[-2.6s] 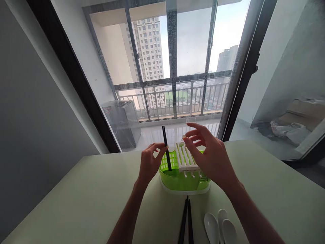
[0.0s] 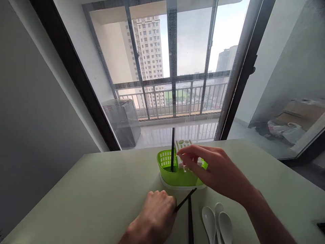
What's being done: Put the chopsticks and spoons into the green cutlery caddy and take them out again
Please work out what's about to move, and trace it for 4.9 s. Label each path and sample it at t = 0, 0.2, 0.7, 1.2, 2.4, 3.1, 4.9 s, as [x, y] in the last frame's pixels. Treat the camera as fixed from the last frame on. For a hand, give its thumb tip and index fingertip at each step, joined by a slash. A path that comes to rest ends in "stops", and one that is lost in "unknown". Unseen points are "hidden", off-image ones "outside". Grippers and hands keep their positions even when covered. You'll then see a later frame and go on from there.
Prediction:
pair of black chopsticks: [179, 206] [174, 185] [150, 153] [147, 153] [162, 141] [169, 149] [170, 149]
left hand: [173, 210]/[175, 217] [176, 184]/[177, 185] [144, 149]/[144, 147] [144, 150]/[144, 147] [164, 143]/[163, 141] [170, 149]/[171, 146] unknown
right hand: [184, 158]/[179, 159] [187, 149]/[184, 149] [171, 163]/[167, 164] [169, 163]/[165, 163] [182, 146]/[186, 127] [182, 145]/[183, 130] [184, 154]/[178, 146]

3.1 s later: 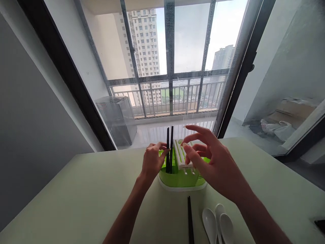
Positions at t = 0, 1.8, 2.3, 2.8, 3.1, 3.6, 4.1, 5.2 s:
pair of black chopsticks: [190, 221] hidden [175, 206] [166, 167] [159, 155] [158, 154] [155, 153] [162, 153]
right hand: [184, 147]/[184, 130] [187, 157]/[180, 148] [194, 147]/[189, 143] [172, 168]/[168, 168] [172, 168]/[171, 178] [172, 167]/[168, 178] [173, 162]/[173, 174] [182, 153]/[178, 153]

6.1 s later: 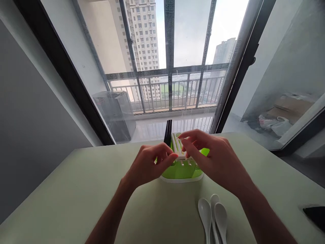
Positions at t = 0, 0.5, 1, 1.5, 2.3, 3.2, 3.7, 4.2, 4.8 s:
white soup spoon: [206, 222] [206, 222] [207, 222] [161, 152] [166, 152] [172, 163] [168, 167] stops
white soup spoon: [222, 224] [222, 224] [222, 224] [222, 224] [222, 224] [222, 224] [222, 224] [222, 224] [225, 232]
left hand: [176, 155]/[170, 161] [208, 202]/[211, 192] [201, 198]/[200, 201] [138, 145]/[142, 138] [161, 154]/[166, 150] [168, 166]/[173, 167] [162, 177]/[169, 159] [175, 212]/[161, 217] [152, 197]/[143, 210]
right hand: [183, 144]/[179, 142] [173, 170]/[167, 172] [179, 160]/[172, 161] [185, 141]/[181, 139] [179, 147]/[174, 148] [178, 150]/[173, 151] [176, 153]/[171, 153] [207, 186]/[200, 182] [220, 209]/[220, 211]

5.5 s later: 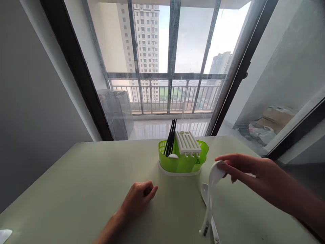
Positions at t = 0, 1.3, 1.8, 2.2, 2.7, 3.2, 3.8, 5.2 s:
white soup spoon: [211, 190] [164, 153] [166, 155] stops
white soup spoon: [211, 216] [211, 216] [211, 216] [211, 216] [210, 213] [189, 160] [162, 139] [167, 145]
right hand: [222, 167]/[216, 163] [169, 153]/[169, 159] [169, 164]/[163, 155] [212, 192]/[214, 189] [203, 188]/[206, 197] [202, 151]/[199, 145] [164, 137]/[165, 138] [167, 163]/[163, 140]

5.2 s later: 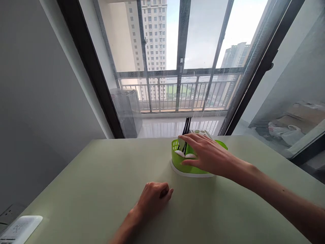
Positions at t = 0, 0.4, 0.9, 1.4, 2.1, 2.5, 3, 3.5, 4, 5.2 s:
white soup spoon: [181, 142] [181, 142] [176, 144] [174, 145] [175, 145] [174, 146] [174, 144] [218, 134] stops
green cutlery caddy: [198, 157] [198, 157] [198, 157] [198, 157] [198, 157] [198, 157] [198, 157] [198, 158] [212, 155] [233, 149]
right hand: [182, 162]/[178, 138] [185, 137]/[184, 134] [176, 141]/[176, 141] [167, 148]/[171, 147] [165, 145]/[171, 144] [166, 141]/[173, 146] [169, 138]/[175, 144] [180, 134]/[177, 134] [194, 133]/[193, 134] unknown

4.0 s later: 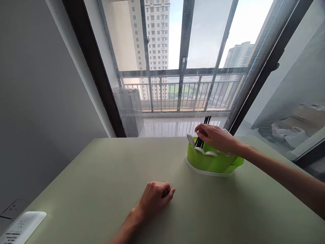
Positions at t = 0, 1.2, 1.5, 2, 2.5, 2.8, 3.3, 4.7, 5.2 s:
green cutlery caddy: [215, 155] [237, 150] [243, 149] stops

